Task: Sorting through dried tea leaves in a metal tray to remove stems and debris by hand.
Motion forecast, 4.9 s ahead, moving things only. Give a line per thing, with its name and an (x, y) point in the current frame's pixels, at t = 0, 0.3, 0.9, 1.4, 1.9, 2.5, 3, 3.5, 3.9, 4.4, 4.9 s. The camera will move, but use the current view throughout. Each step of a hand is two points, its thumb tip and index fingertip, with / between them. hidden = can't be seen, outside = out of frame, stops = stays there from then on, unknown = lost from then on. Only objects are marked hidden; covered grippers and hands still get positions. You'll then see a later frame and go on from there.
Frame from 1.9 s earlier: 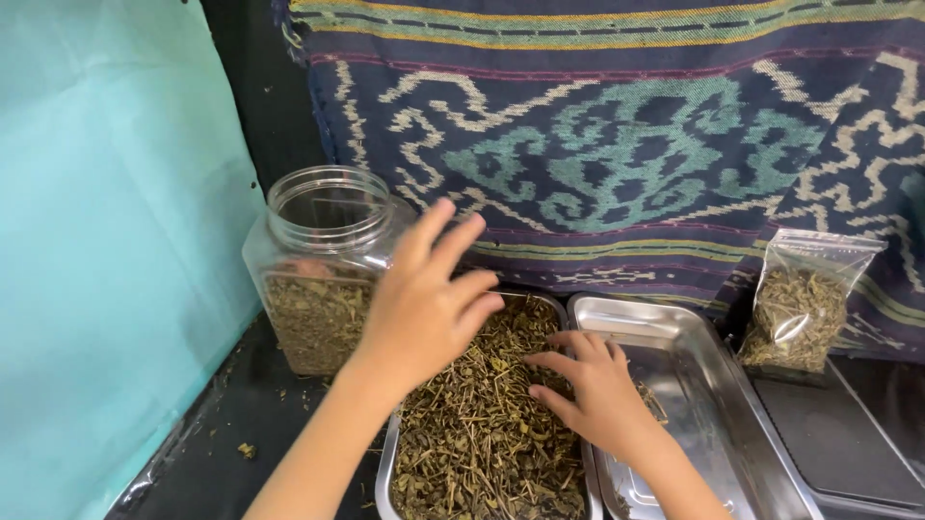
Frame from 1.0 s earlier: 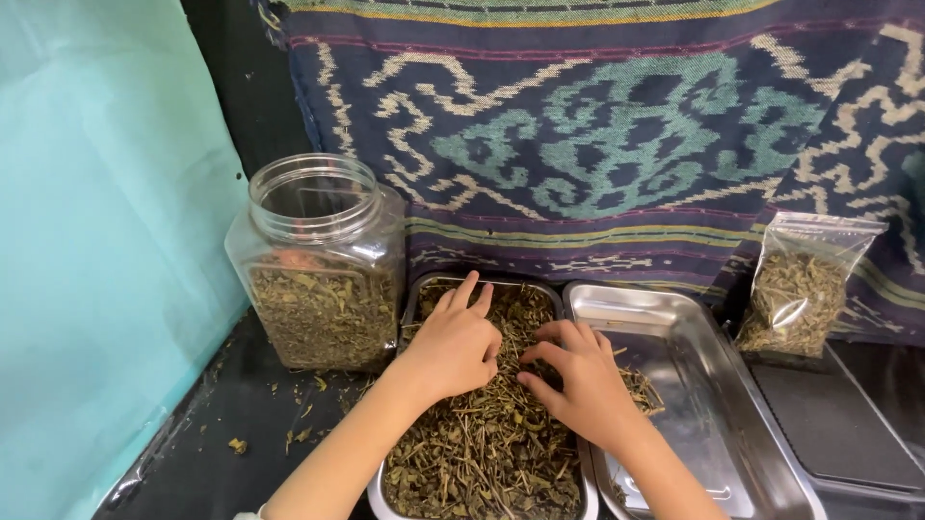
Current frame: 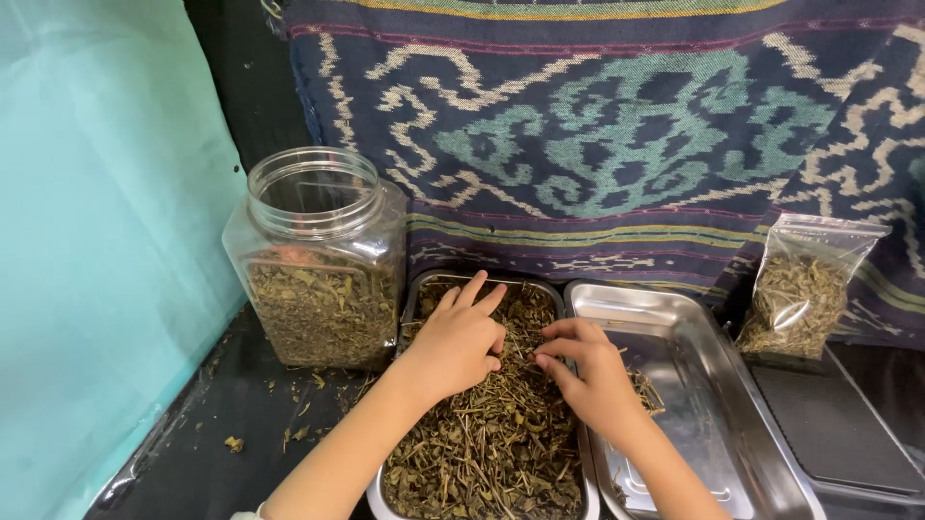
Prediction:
short dark tea stem: hidden hidden hidden hidden (531, 363) (639, 354) hidden hidden hidden hidden hidden
left hand: (499, 367)/(490, 369) (499, 357)/(480, 372) (502, 355)/(486, 356) (522, 370)/(510, 376) (528, 375)/(515, 375) (484, 350)/(469, 331) (505, 356)/(484, 334) (529, 375)/(530, 341) (529, 364)/(518, 351) (530, 363)/(521, 353) (518, 348)/(505, 342)
right hand: (539, 360)/(532, 358) (550, 349)/(544, 351) (611, 339)/(605, 338) (585, 362)/(576, 341) (539, 361)/(540, 354) (666, 355)/(647, 352) (567, 376)/(568, 379) (539, 362)/(537, 367) (538, 356)/(529, 356) (552, 362)/(560, 369) (547, 356)/(550, 357)

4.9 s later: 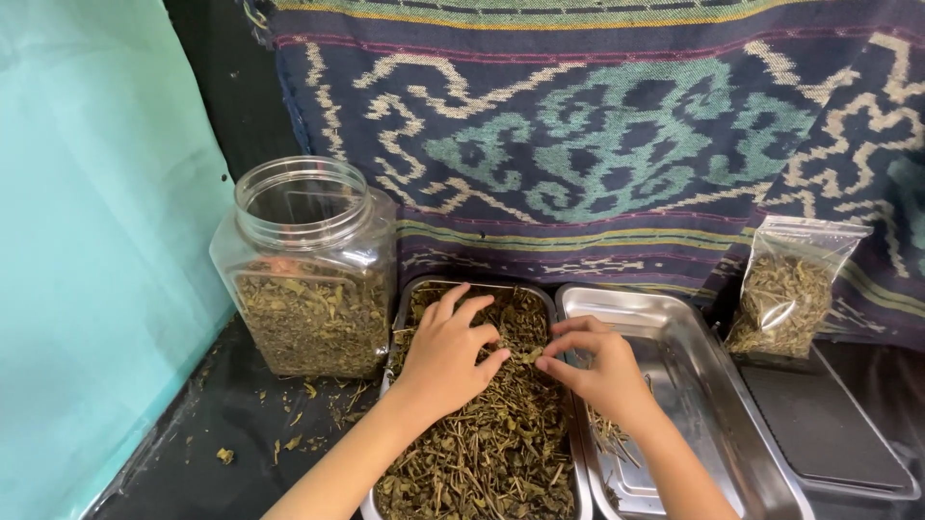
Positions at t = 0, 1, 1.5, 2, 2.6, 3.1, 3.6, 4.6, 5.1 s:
dried tea sprig: (526, 355) (523, 356) (525, 350) (525, 350) (525, 354) (523, 348) (500, 314) hidden hidden
thin brown tea stem: hidden hidden hidden hidden hidden (529, 351) (542, 353) (594, 361) hidden
left hand: (509, 354)/(496, 347) (519, 360)/(518, 355) (506, 350)/(509, 335) (513, 358)/(517, 342) (520, 361)/(526, 349) (519, 352)/(520, 345) (499, 323)/(506, 313) (291, 212)/(294, 197) (395, 246)/(393, 236)
right hand: (538, 361)/(541, 362) (528, 365)/(524, 355) (542, 355)/(534, 331) (542, 357)/(541, 357) (530, 361)/(526, 357) (531, 355)/(531, 355) (561, 359)/(558, 356) (591, 373)/(608, 363) (539, 404)/(537, 376)

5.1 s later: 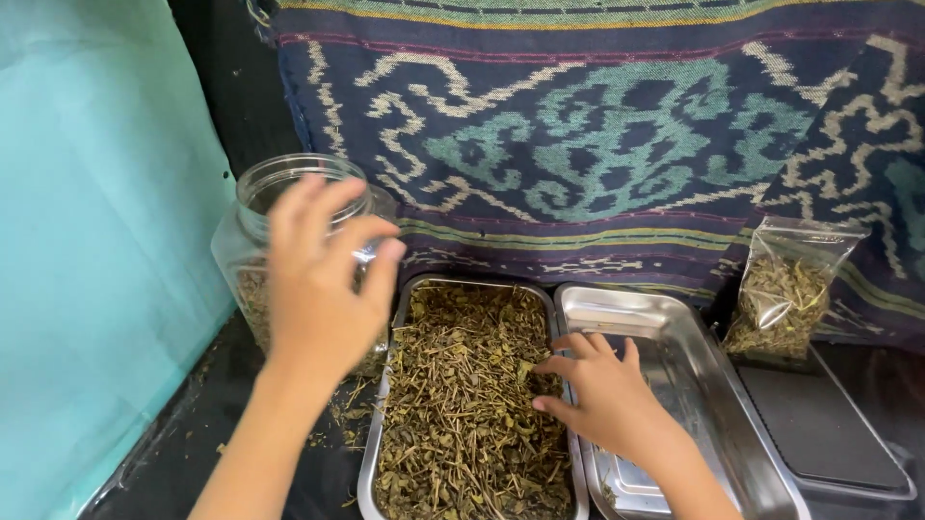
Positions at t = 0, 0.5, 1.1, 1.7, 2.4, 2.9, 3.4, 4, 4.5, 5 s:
small curled tea leaf: hidden hidden hidden hidden hidden (514, 357) (514, 351) (521, 354) (514, 365) (517, 337)
left hand: (394, 242)/(392, 233) (482, 355)/(485, 327) (458, 346)/(450, 335) (470, 349)/(472, 353) (486, 364)/(486, 358) (503, 358)/(491, 352) (509, 345)/(511, 342) (520, 348)/(522, 358) (513, 368)/(519, 367) (514, 342)/(515, 342)
right hand: (537, 403)/(535, 374) (526, 378)/(527, 371) (523, 367)/(519, 352) (512, 364)/(506, 345) (520, 366)/(523, 364) (529, 352)/(530, 354) (524, 355)/(522, 353) (521, 362)/(520, 352) (514, 376)/(516, 365) (524, 353)/(520, 326)

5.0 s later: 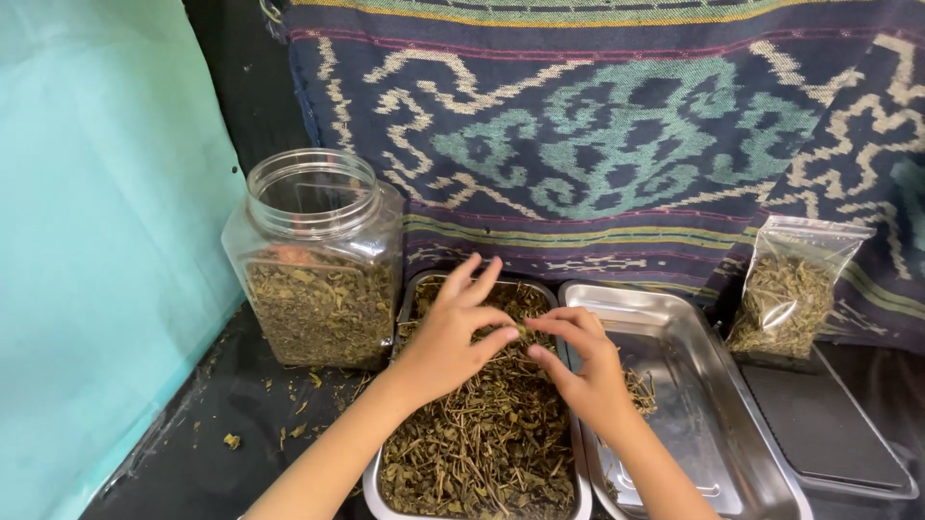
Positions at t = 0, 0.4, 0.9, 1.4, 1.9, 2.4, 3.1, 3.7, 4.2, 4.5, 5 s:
small curled tea leaf: (522, 331) (466, 252) (331, 186) hidden hidden hidden hidden hidden hidden hidden hidden
dried tea leaf with stalk: hidden hidden hidden hidden hidden hidden (517, 348) (529, 342) (534, 340) (526, 329) (525, 329)
left hand: (519, 335)/(519, 336) (463, 258)/(457, 247) (320, 190)/(317, 187) (330, 201)/(313, 173) (433, 243)/(420, 220) (494, 361)/(482, 345) (502, 346)/(501, 347) (526, 352)/(534, 332) (534, 353)/(544, 331) (528, 339)/(535, 327) (527, 336)/(535, 330)
right hand: (528, 347)/(524, 321) (526, 360)/(520, 345) (520, 366)/(515, 354) (530, 360)/(525, 355) (521, 365)/(517, 347) (526, 366)/(523, 349) (534, 353)/(528, 349) (535, 347)/(520, 349) (537, 349)/(519, 343) (544, 335)/(534, 333) (530, 349)/(529, 347)

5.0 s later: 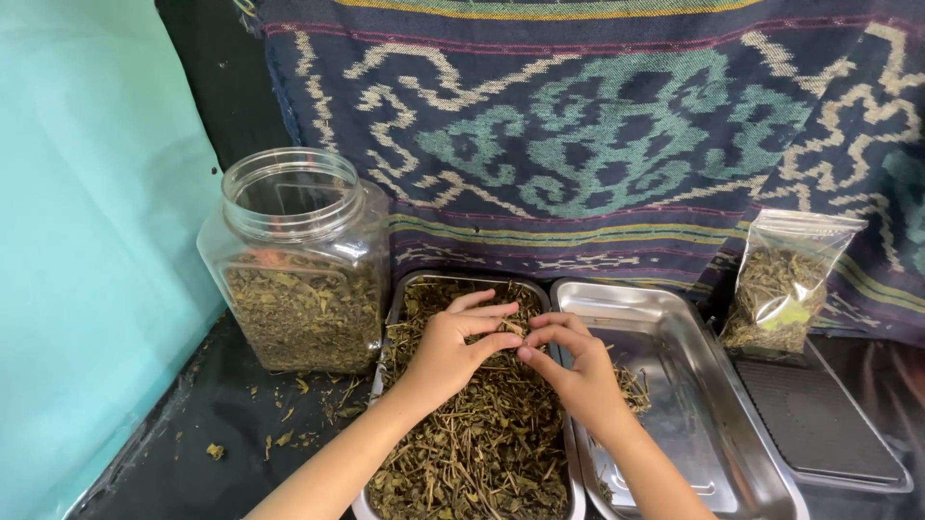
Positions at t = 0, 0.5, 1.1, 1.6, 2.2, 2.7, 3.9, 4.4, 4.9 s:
dried tea leaf with stalk: (515, 329) (483, 303) (282, 187) hidden hidden hidden hidden hidden hidden
left hand: (517, 337)/(525, 331) (494, 312)/(492, 310) (287, 189)/(286, 184) (358, 213)/(335, 189) (470, 274)/(449, 264) (457, 258)/(448, 279) (507, 295)/(511, 331) (509, 314)/(517, 349) (497, 326)/(512, 313)
right hand: (520, 350)/(520, 348) (548, 334)/(548, 332) (591, 372)/(612, 358) (565, 383)/(583, 367) (555, 392)/(572, 383) (552, 384)/(568, 376) (505, 405)/(511, 349) (516, 385)/(523, 324) (509, 383)/(507, 323)

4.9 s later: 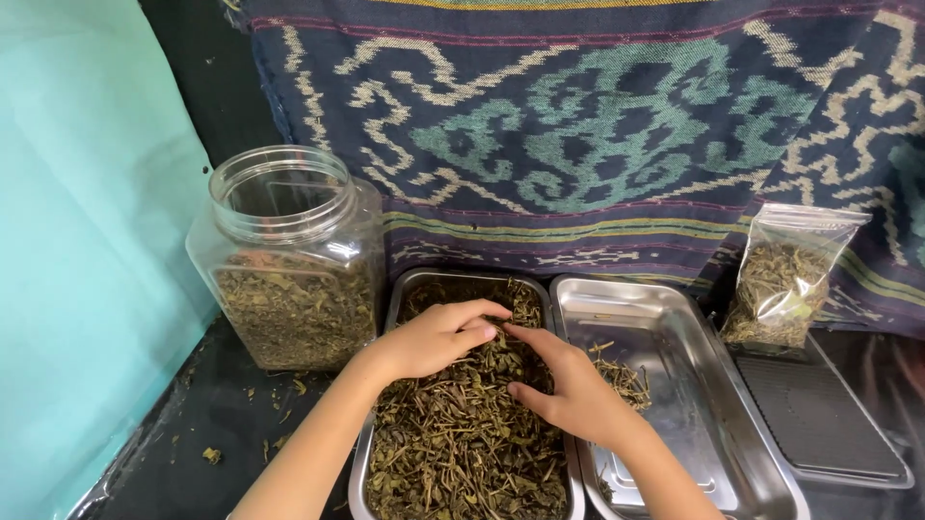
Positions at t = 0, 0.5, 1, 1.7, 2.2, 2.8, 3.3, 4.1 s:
flat olive-green tea leaf: hidden (489, 343) (491, 326) (494, 302) (495, 284) (293, 171) hidden hidden
left hand: (495, 329)/(510, 314) (487, 329)/(496, 316) (521, 379)/(491, 374) (497, 317)/(504, 307) (494, 301)/(507, 293) (300, 190)/(289, 194) (265, 194)/(286, 194) (447, 280)/(438, 271)
right hand: (508, 386)/(505, 324) (548, 375)/(515, 322) (560, 356)/(526, 324) (554, 356)/(519, 329) (530, 341)/(520, 326) (524, 346)/(513, 335) (519, 353)/(509, 342) (496, 386)/(490, 378)

